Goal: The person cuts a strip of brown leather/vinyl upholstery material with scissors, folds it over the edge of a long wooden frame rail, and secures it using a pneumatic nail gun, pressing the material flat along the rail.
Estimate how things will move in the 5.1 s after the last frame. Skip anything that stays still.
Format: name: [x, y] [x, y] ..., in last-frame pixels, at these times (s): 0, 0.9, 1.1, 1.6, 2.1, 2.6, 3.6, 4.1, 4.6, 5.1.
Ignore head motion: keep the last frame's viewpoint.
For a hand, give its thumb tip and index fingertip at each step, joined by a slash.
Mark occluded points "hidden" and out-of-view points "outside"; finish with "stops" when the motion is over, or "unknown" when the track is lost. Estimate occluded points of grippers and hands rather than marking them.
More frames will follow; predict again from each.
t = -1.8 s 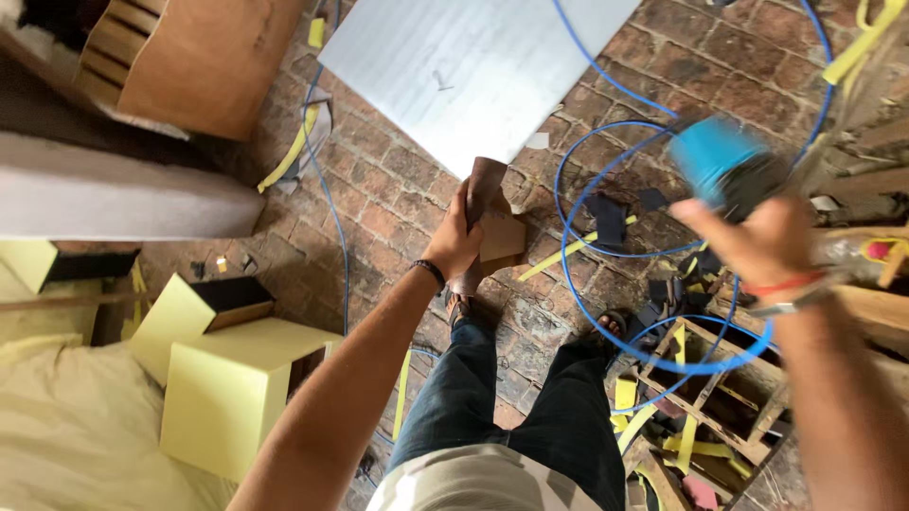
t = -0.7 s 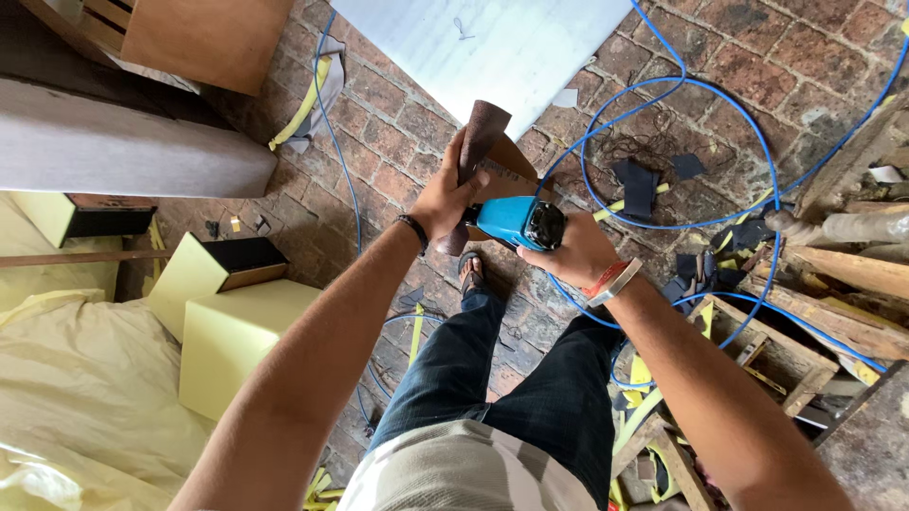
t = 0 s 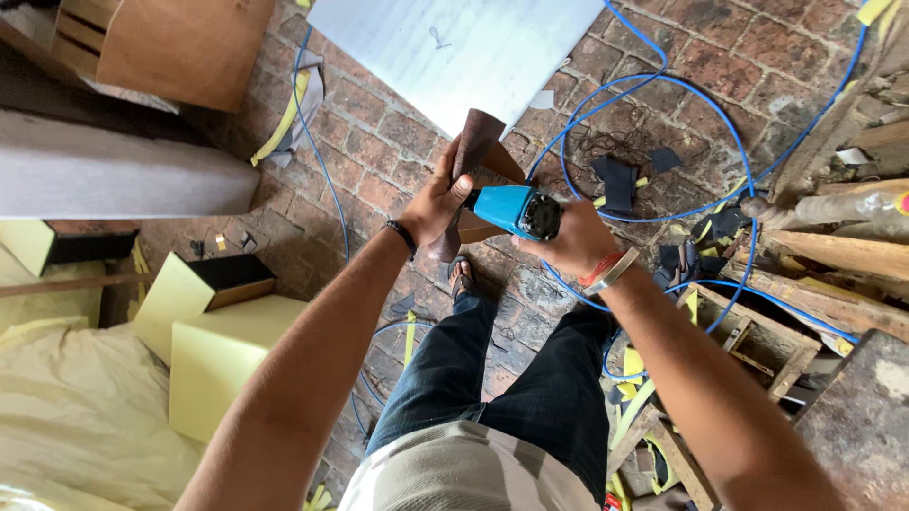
blue pneumatic nail gun with air hose: [518, 213] outside [902, 480] stops
long wooden rail with loose brown leather cover: [480, 185] [505, 209] [512, 207] [454, 237] [402, 163] [401, 117] [458, 112] [397, 199] [459, 221] [455, 233]
left hand: [472, 180]/[461, 134] [473, 210]/[485, 171] [480, 221]/[492, 179] [458, 204]/[443, 175] [413, 233]/[403, 160] [360, 182]/[351, 160] [255, 239]/[240, 206] [354, 221]/[359, 186] [434, 227]/[449, 204] [436, 219]/[436, 217]
right hand: [517, 240]/[527, 222] outside/[886, 453] [817, 401]/[827, 400] [475, 201]/[448, 180] [392, 127]/[336, 116] outside [547, 74]/[504, 48] [394, 193]/[400, 187] [471, 234]/[474, 209] [468, 249]/[477, 223]

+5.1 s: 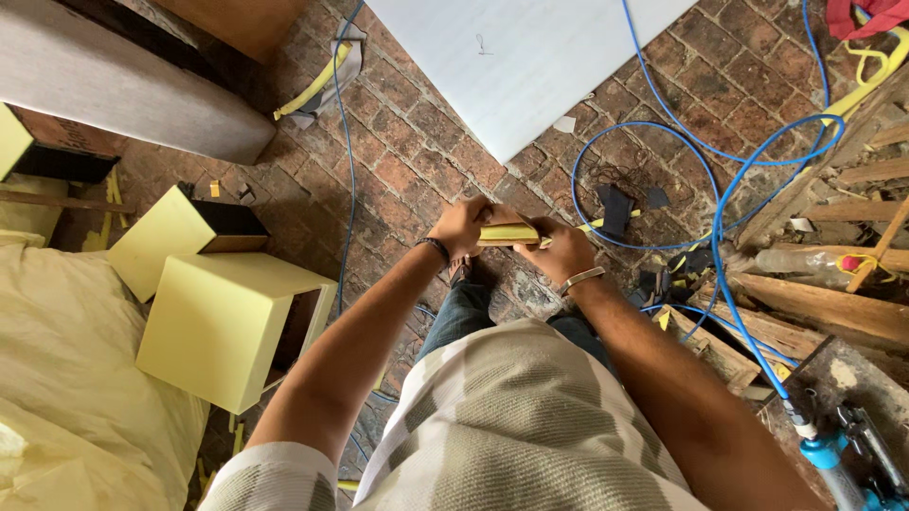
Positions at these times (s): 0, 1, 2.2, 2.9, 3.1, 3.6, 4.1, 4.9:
long wooden rail with loose brown leather cover: [507, 231] [516, 235] [522, 242] [532, 192] [509, 207] [516, 227] [533, 210] [548, 196]
left hand: [493, 215]/[491, 214] [511, 271]/[504, 231] [517, 266]/[533, 221] [535, 224]/[520, 154] [497, 188]/[516, 174] [528, 196]/[525, 155] [544, 192]/[540, 152] [545, 206]/[535, 166]
right hand: [517, 248]/[528, 226] [530, 255]/[536, 230] [549, 236]/[551, 241] [514, 224]/[535, 179] [506, 238]/[531, 168] [505, 246]/[515, 231] [557, 181]/[539, 181] [563, 182]/[545, 190]

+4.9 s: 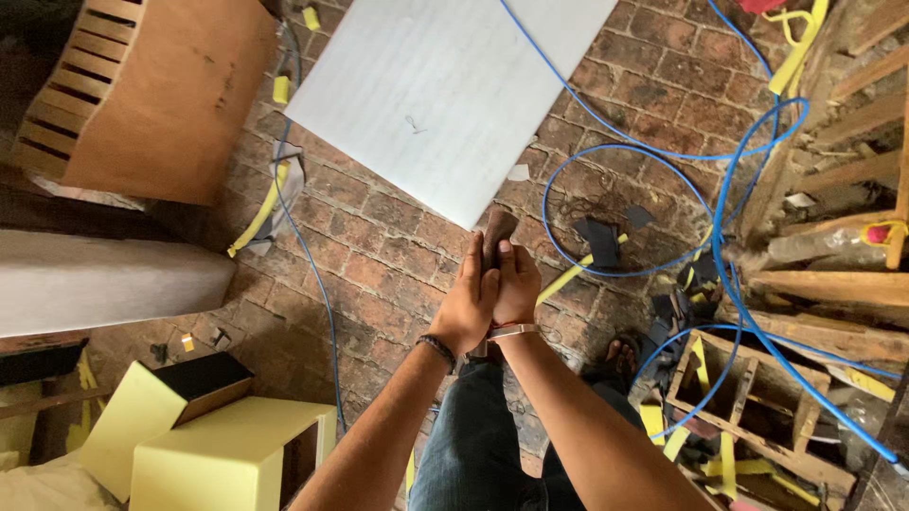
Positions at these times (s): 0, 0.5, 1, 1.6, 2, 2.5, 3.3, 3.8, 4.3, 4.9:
blue pneumatic nail gun with air hose: hidden outside outside [624, 301] [499, 306] [483, 326] [492, 319] [645, 339] outside outside
long wooden rail with loose brown leather cover: [494, 263] [524, 266] [546, 306] [481, 300] [450, 307] [438, 292] [452, 292] [464, 305] [517, 329] outside
left hand: [491, 277]/[470, 236] [520, 262]/[509, 214] [540, 280]/[545, 225] [465, 290]/[463, 232] [438, 301]/[437, 245] [443, 285]/[428, 235] [450, 269]/[448, 235] [454, 293]/[446, 255] [471, 313]/[502, 282] outside
right hand: [507, 242]/[492, 255] [825, 361]/[849, 368] outside [603, 326]/[613, 308] [490, 326]/[493, 304] [480, 348]/[485, 330] [484, 335]/[501, 332] [606, 333]/[617, 324] outside outside

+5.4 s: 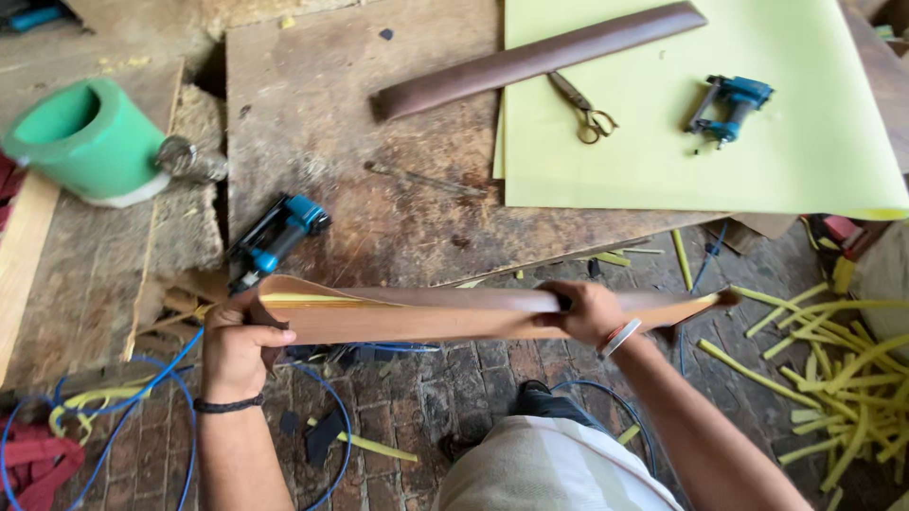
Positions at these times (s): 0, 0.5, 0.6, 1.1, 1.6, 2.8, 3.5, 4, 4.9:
long wooden rail with loose brown leather cover: [476, 312] [570, 191] [562, 176] [598, 154] [566, 152] [529, 181] stops
large metal scissors: [584, 109] [584, 109] [584, 109] [573, 119] [544, 141] [487, 245] [503, 259] [436, 273] [514, 260]
small brown leather scrap: hidden hidden hidden hidden hidden hidden hidden [405, 261] [315, 267]
left hand: [293, 331]/[294, 290] [373, 277]/[371, 276] [376, 279]/[372, 284] [414, 267]/[407, 286] [408, 262]/[389, 244] [420, 255]/[416, 256] [415, 260]/[405, 253] [410, 264]/[390, 258] [445, 290]/[423, 284]
right hand: [534, 324]/[537, 289] [556, 205]/[550, 183] [533, 180]/[531, 171] [580, 148]/[590, 142] [553, 166]/[552, 175] [516, 254]/[527, 244] [529, 278]/[548, 282] [452, 290]/[474, 307] [551, 256]/[569, 250]

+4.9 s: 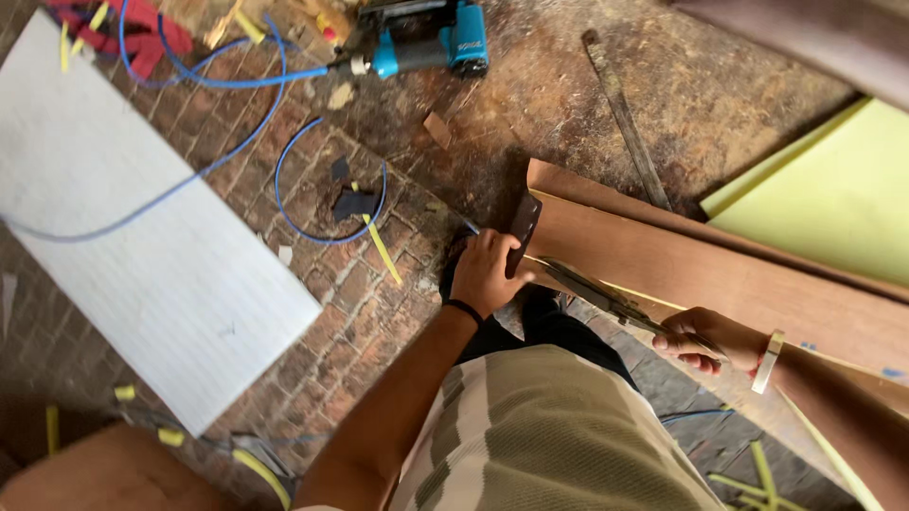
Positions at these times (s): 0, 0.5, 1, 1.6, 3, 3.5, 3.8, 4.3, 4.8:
long wooden rail with loose brown leather cover: [724, 291] [724, 291] [724, 291] [724, 291] [724, 291] [724, 291] [832, 338] [663, 272] [638, 262]
large metal scissors: [618, 307] [606, 263] [598, 260] [604, 264] [542, 212] [634, 231] [724, 285] [743, 429] outside
left hand: [524, 271]/[510, 247] [507, 251]/[501, 254] [508, 253]/[500, 259] [510, 252]/[505, 258] [481, 236]/[474, 238] [412, 232]/[403, 233] [511, 223]/[487, 202] [461, 182]/[440, 158] [619, 274]/[627, 259]
right hand: [655, 344]/[679, 356] [640, 273]/[666, 282] [633, 269]/[661, 280] [637, 289]/[656, 293] [587, 207]/[590, 193] [629, 275]/[649, 284] [698, 319]/[697, 346] [694, 440]/[676, 451] outside

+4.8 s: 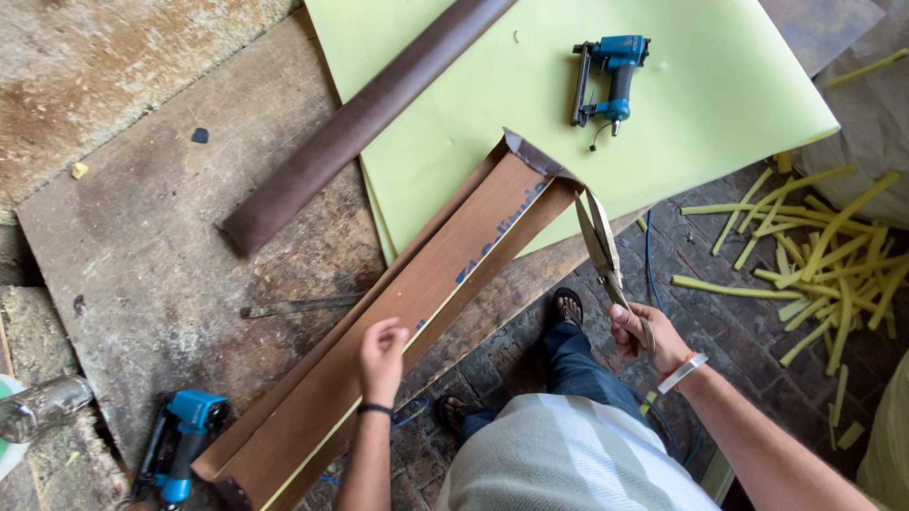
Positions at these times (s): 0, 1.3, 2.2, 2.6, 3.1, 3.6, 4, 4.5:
long wooden rail with loose brown leather cover: [398, 315] [415, 286] [409, 314] [409, 347] [454, 336] stops
large metal scissors: [611, 277] [597, 238] [592, 231] [578, 261] [522, 279] [513, 279] [516, 281] [566, 276]
left hand: [401, 333]/[394, 322] [545, 213]/[543, 220] [575, 290]/[564, 278] [524, 203]/[509, 212] [537, 208]/[524, 215] [531, 210]/[520, 218] [528, 209]/[519, 218] [525, 215]/[518, 227]
right hand: [613, 308]/[619, 328] [628, 260]/[649, 273] [616, 242]/[633, 259] [595, 282]/[598, 312] [516, 302]/[513, 329] [510, 299]/[499, 325] [509, 301]/[503, 326] [593, 293]/[592, 323]

